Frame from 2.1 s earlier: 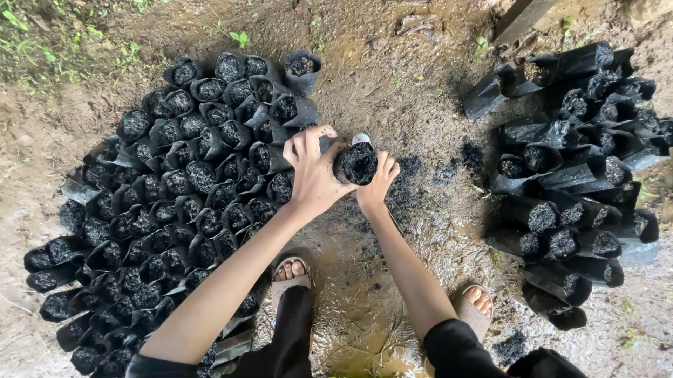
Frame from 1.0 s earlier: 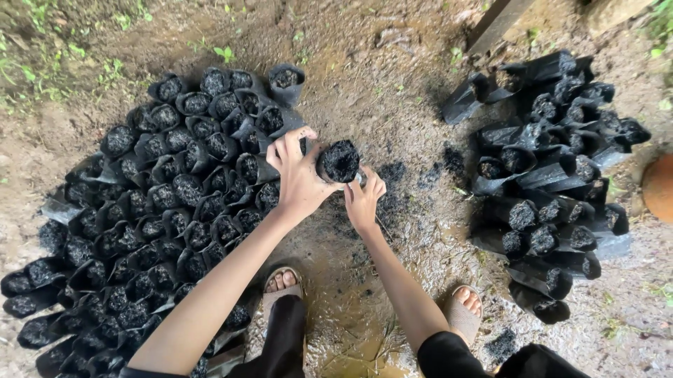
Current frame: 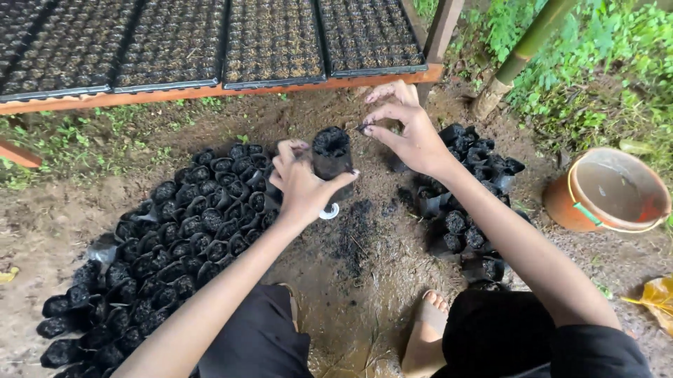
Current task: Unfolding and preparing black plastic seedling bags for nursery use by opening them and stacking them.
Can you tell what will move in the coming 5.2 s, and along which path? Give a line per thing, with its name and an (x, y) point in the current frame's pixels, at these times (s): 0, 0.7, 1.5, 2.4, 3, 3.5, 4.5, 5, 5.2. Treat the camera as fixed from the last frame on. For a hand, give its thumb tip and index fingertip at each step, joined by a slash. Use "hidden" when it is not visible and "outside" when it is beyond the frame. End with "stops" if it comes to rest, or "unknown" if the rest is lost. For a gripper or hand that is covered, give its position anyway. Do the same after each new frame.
black soil-filled seedling bag: (332, 153) (366, 179) stops
left hand: (357, 178)/(325, 169) (377, 203)/(352, 180) (378, 204)/(352, 183) (378, 204)/(352, 186) (376, 203)/(352, 180) (375, 203)/(354, 170) (377, 204)/(355, 175) stops
right hand: (372, 131)/(367, 125) (387, 168)/(386, 164) (377, 172)/(381, 170) (375, 172)/(376, 169) (374, 171)/(378, 167) (375, 170)/(376, 168) (375, 170)/(377, 164) (379, 175)/(378, 170) (380, 175)/(377, 171)

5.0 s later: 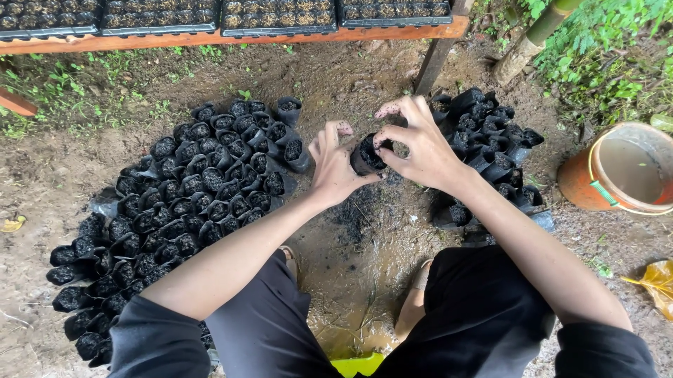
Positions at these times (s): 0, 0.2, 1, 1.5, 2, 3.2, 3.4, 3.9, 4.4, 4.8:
black soil-filled seedling bag: (369, 155) (370, 155) (368, 148) (365, 143) (365, 140) (367, 138) (363, 138) stops
left hand: (379, 180)/(359, 151) (382, 178)/(360, 154) (379, 173)/(355, 155) (379, 167)/(352, 151) (378, 165)/(352, 150) (368, 155)/(353, 131) (371, 161)/(349, 136) (374, 161)/(349, 132) stops
right hand: (385, 150)/(383, 145) (386, 150)/(383, 146) (381, 137)/(386, 132) (379, 134)/(374, 131) (376, 131)/(376, 125) (389, 124)/(393, 123) (387, 136)/(393, 135) (389, 136)/(377, 109) (372, 133)/(389, 140) (373, 127)/(393, 140)

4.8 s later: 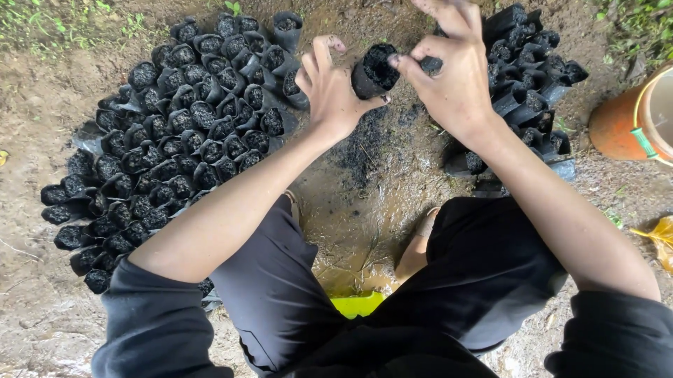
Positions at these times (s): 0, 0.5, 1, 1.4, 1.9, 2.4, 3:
black soil-filled seedling bag: (375, 71) (375, 68) (375, 67) (370, 63) (371, 63) (368, 62) (338, 40)
left hand: (391, 100)/(362, 55) (392, 98)/(361, 55) (392, 96)/(360, 62) (387, 94)/(351, 85) (387, 95)/(350, 87) (384, 93)/(348, 85) (354, 65)/(313, 41)
right hand: (394, 53)/(419, 73) (392, 51)/(408, 63) (428, 50)/(408, 17) (399, 54)/(408, 51) (410, 46)/(402, 17) (391, 46)/(411, 52) (341, 4)/outside

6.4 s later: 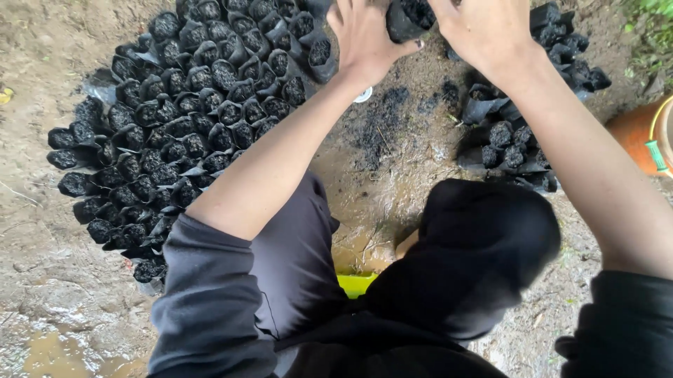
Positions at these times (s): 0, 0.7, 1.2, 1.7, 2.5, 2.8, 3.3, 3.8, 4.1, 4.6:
left hand: (422, 43)/outside (422, 41)/(387, 36) (420, 42)/(383, 15) (427, 57)/(395, 26) (413, 50)/(388, 21) (422, 50)/(393, 19) (422, 56)/(394, 23) (420, 60)/(394, 33) (416, 62)/(392, 25) (423, 59)/(405, 19)

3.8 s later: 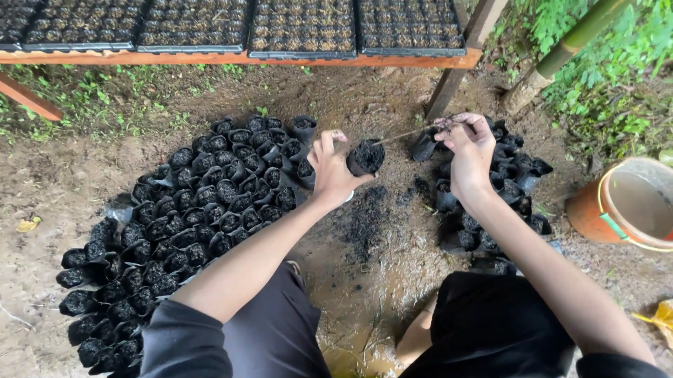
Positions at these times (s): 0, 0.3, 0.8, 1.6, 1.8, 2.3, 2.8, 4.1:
black soil-filled seedling bag: (366, 158) (364, 158) (368, 157) (371, 160) stops
left hand: (375, 177)/(353, 160) (372, 180)/(350, 156) (377, 177)/(359, 151) (379, 182)/(361, 151) stops
right hand: (453, 128)/(459, 121) (455, 127)/(459, 122) (442, 132)/(447, 127) (451, 126)/(458, 116) (455, 125)/(461, 117) (441, 130)/(445, 125) (434, 134)/(441, 128) (439, 130)/(445, 120)

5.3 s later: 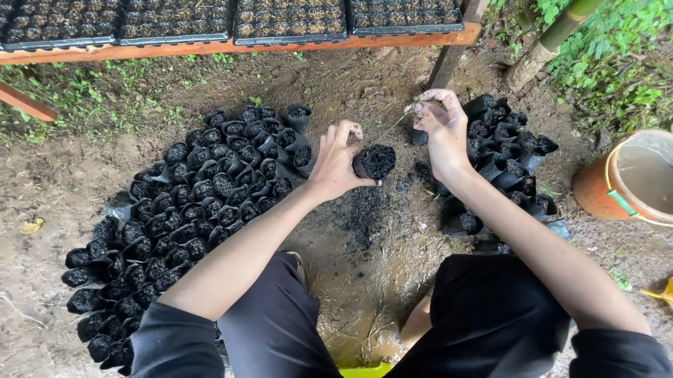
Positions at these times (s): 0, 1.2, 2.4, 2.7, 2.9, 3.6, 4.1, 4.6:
black soil-filled seedling bag: (374, 163) (369, 156) (365, 150) (364, 150) (364, 149) (369, 152) stops
thin twig: (400, 120) (400, 131) (376, 140) (387, 132) (396, 127) stops
left hand: (374, 185)/(361, 156) (377, 180)/(358, 152) (375, 172)/(347, 148) (376, 170)/(343, 161) (374, 169)/(347, 156) (374, 177)/(357, 150) (375, 177)/(362, 145) (377, 174)/(358, 149)
right hand: (423, 108)/(427, 95) (431, 118)/(433, 102) (386, 142)/(386, 135) (406, 120)/(414, 116) (428, 107)/(436, 103) (428, 110)/(429, 106) (430, 109)/(430, 101) (437, 105)/(438, 98)

